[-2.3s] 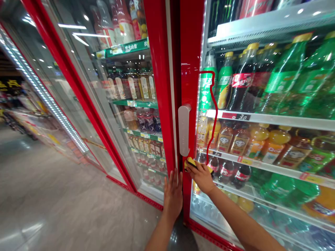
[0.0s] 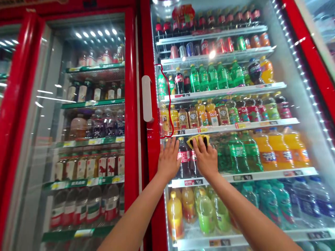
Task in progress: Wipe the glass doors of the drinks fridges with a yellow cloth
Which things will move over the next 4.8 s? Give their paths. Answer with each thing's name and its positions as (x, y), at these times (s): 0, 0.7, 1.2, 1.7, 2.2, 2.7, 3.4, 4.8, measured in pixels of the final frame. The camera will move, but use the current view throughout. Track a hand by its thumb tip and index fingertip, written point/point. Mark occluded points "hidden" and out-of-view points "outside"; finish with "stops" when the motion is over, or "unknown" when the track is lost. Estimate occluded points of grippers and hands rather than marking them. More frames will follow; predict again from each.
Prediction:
yellow cloth with black trim: (199, 142) (218, 128) (239, 130) (248, 131) (261, 124) (280, 117) (310, 123) outside
left hand: (179, 157)/(178, 141) (196, 156)/(196, 140) (216, 151)/(215, 135) (234, 150)/(233, 133) (246, 146)/(248, 130) (265, 148)/(270, 132) (289, 150)/(294, 136) (300, 162)/(305, 147)
right hand: (198, 149)/(193, 135) (218, 140)/(211, 126) (235, 138)/(230, 125) (248, 139)/(239, 130) (260, 134)/(250, 124) (282, 128)/(271, 118) (310, 133)/(302, 118) outside/(333, 132)

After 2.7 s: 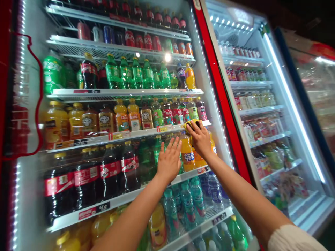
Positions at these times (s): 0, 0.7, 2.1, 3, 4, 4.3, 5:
yellow cloth with black trim: (193, 126) (214, 131) (234, 141) (212, 140) (174, 152) (180, 145) (134, 165)
left hand: (179, 158)/(183, 142) (199, 157)/(203, 143) (206, 166)/(210, 152) (179, 169)/(179, 152) (150, 178)/(149, 158) (137, 181)/(135, 160) (109, 201)/(105, 177)
right hand: (195, 137)/(186, 127) (215, 139)/(209, 126) (233, 151)/(228, 137) (211, 148)/(208, 135) (175, 163)/(164, 152) (180, 158)/(171, 142) (134, 176)/(117, 171)

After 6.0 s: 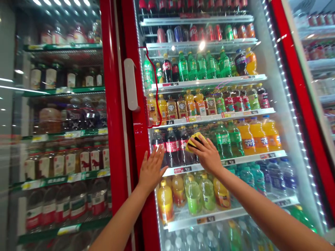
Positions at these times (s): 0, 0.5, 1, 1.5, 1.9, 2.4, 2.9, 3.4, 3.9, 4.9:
yellow cloth with black trim: (196, 143) (182, 142) (165, 137) (155, 142) (151, 150) (150, 159) (154, 167) (155, 172) (158, 170) (180, 176)
left hand: (168, 165)/(165, 148) (164, 168)/(161, 150) (153, 177)/(150, 158) (148, 183)/(143, 163) (142, 186)/(137, 166) (135, 190)/(131, 170) (137, 201)/(134, 180) (154, 192)/(152, 172) (168, 175)/(161, 160) (187, 181)/(190, 169)
right hand: (196, 150)/(185, 146) (180, 150)/(170, 146) (162, 146)/(153, 141) (153, 152)/(143, 148) (146, 163)/(140, 162) (149, 171)/(140, 172) (154, 179)/(148, 178) (161, 180)/(150, 172) (192, 180)/(180, 170) (219, 178)/(210, 165)

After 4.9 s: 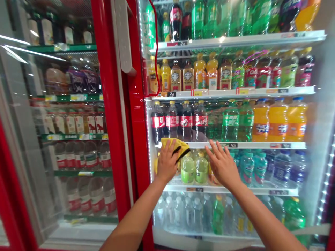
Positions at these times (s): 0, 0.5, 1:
yellow cloth with black trim: (173, 151) (181, 147) (202, 148)
left hand: (179, 156)/(184, 146) (186, 155)/(191, 148) (201, 155)/(209, 152)
right hand: (213, 159)/(205, 144) (210, 147)/(206, 133) (229, 147)/(219, 137)

